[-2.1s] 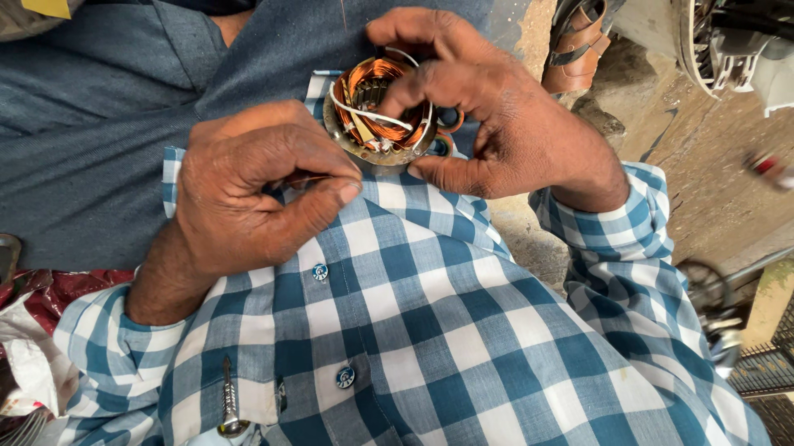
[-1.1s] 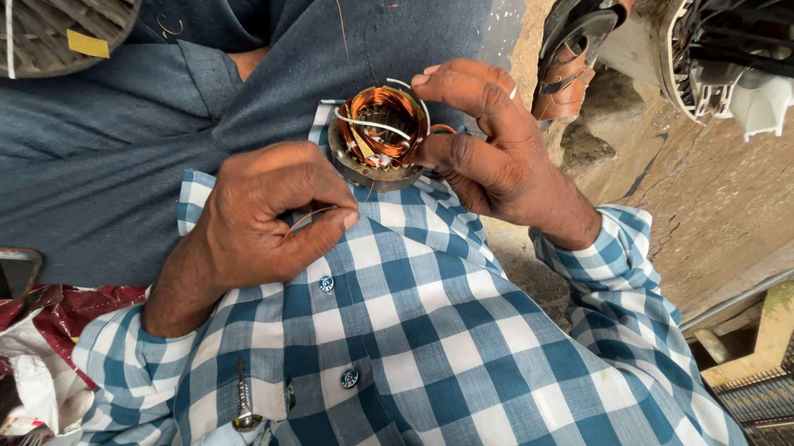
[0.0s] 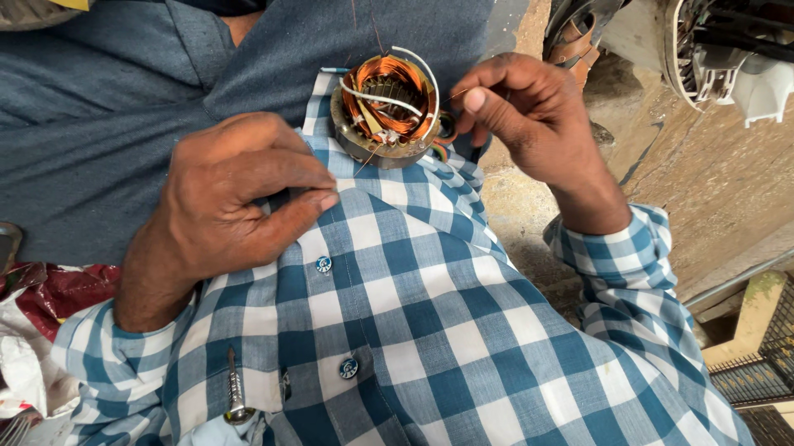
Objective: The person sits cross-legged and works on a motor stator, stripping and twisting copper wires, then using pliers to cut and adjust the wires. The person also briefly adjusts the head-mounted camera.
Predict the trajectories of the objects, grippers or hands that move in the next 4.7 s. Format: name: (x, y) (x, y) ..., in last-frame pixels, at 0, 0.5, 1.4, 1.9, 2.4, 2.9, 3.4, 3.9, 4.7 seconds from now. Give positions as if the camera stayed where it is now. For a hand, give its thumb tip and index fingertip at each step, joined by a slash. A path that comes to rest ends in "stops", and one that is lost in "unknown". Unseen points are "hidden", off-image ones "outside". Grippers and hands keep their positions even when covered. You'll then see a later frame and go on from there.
motor stator with copper windings: (385, 110) (385, 110) (198, 129) (208, 145) (287, 143) (369, 118) (368, 122) (360, 136) (357, 132)
left hand: (331, 196)/(323, 184) (399, 212)/(307, 28) (288, 219)/outside (288, 225)/outside (309, 228)/(178, 5) (391, 243)/(250, 39) (378, 189)/(366, 152) (316, 206)/(290, 180) (332, 247)/(327, 244)
right hand: (472, 98)/(461, 95) (450, 119)/(441, 87) (379, 215)/(384, 170) (390, 188)/(390, 150) (446, 142)/outside (408, 213)/(376, 2) (372, 210)/outside (373, 223)/(364, 17) (367, 222)/(369, 21)

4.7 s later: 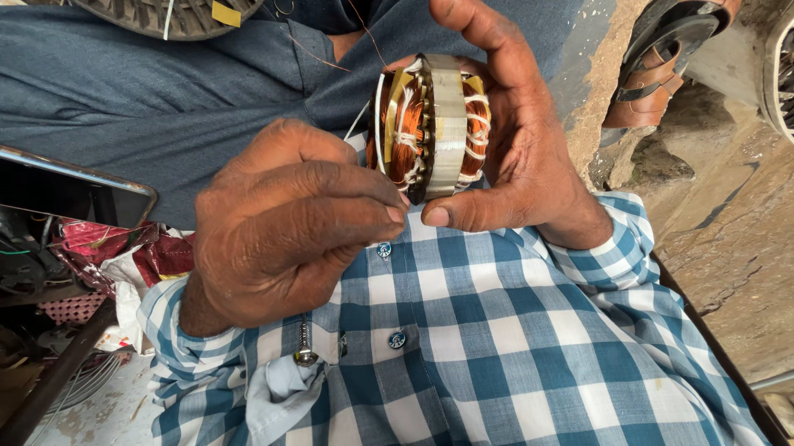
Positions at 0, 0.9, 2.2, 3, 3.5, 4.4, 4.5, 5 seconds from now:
motor stator with copper windings: (432, 128) (437, 111) (461, 112) (462, 90) (452, 115) outside outside outside
left hand: (399, 225)/(396, 220) (369, 289)/(379, 281) (394, 197)/(381, 183) (383, 206)/(367, 170) (471, 167)/(434, 26) (253, 19)/outside outside outside
right hand: (429, 214)/(458, 25) (422, 193)/(466, 1) (541, 32)/(390, 56) (555, 20)/(409, 33) (558, 6)/(427, 42) outside outside outside

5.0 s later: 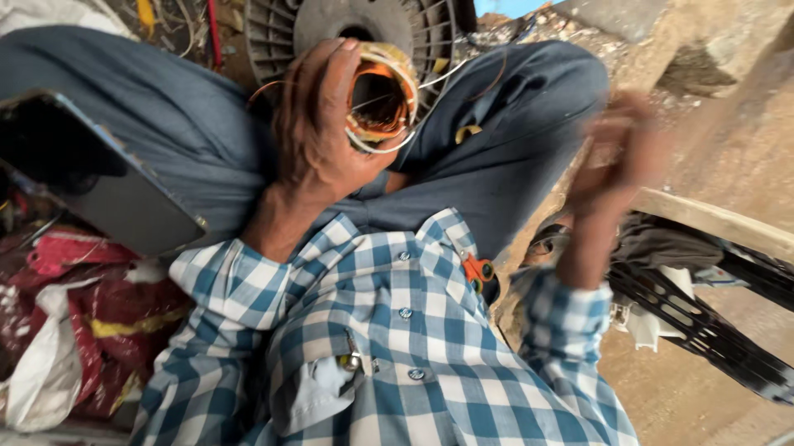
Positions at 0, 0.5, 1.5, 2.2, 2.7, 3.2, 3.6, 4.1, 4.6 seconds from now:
motor stator with copper windings: (376, 98) (333, 89) (343, 93) (356, 111) (357, 94) (363, 107) (362, 109) (363, 107) (374, 106)
left hand: (396, 118)/(351, 50) (371, 142)/(284, 41) (344, 85)/(351, 77) (364, 148)/(355, 120) (358, 138)/(369, 118) (367, 126)/(359, 121) (364, 128)/(361, 123) (370, 132)/(367, 126) (377, 139)/(379, 133)
right hand: (591, 114)/(596, 98) (403, 108)/(403, 94) (372, 139)/(380, 124) (365, 154)/(375, 141) (373, 152)/(380, 134) (367, 154)/(374, 140) (370, 155)/(376, 146) (388, 151)/(394, 147) (424, 140)/(412, 155)

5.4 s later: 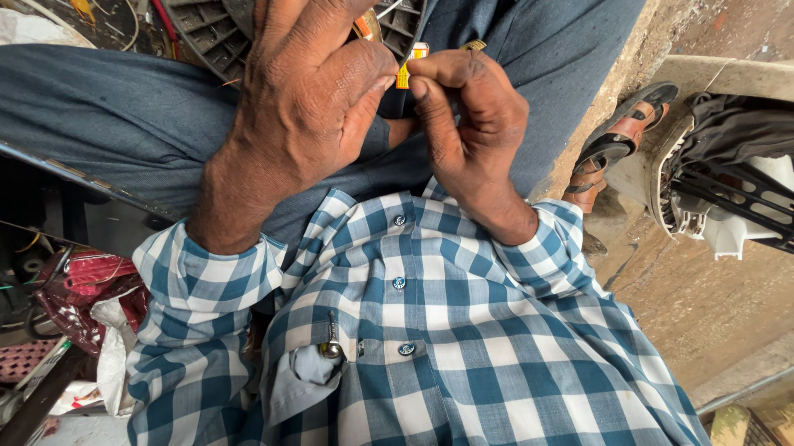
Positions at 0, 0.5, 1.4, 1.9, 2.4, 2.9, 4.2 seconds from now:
motor stator with copper windings: (362, 27) (366, 36) (360, 54) (361, 42) (366, 25) (351, 29) (351, 29)
left hand: (382, 77)/(379, 68) (388, 80)/(381, 75) (379, 79)/(381, 76) (383, 66)/(380, 65) (383, 67)/(386, 57) (381, 83)/(380, 70) (397, 85)/(408, 82)
right hand: (416, 82)/(416, 74) (465, 71)/(450, 79) (417, 95)/(431, 83) (393, 93)/(394, 90) (424, 64)/(411, 82) (435, 60)/(420, 77) (436, 81)/(427, 75)

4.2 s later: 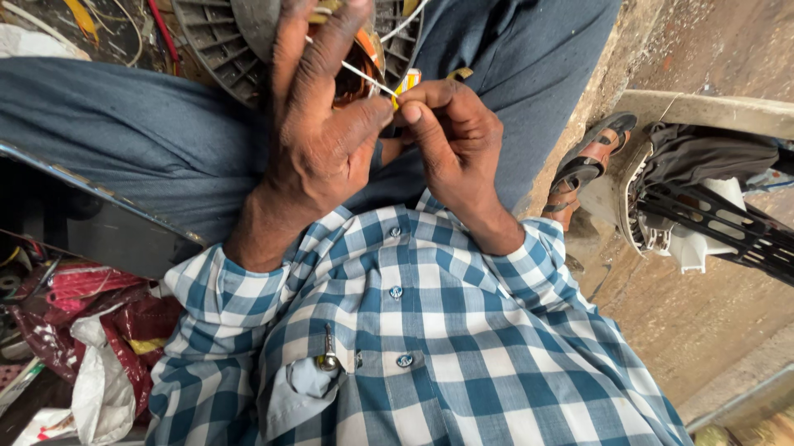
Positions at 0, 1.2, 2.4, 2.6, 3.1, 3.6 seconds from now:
motor stator with copper windings: (344, 56) (344, 56) (344, 56) (371, 55) (369, 59) (349, 47)
left hand: (376, 109)/(387, 107) (376, 129)/(376, 128) (398, 120)/(392, 114) (395, 124)/(388, 125) (394, 140)/(394, 134) (428, 147)/(422, 145)
right hand: (413, 107)/(405, 101) (424, 111)/(420, 103) (431, 91)/(422, 99) (426, 83)/(426, 90) (441, 87)/(434, 93) (444, 84)/(444, 69)

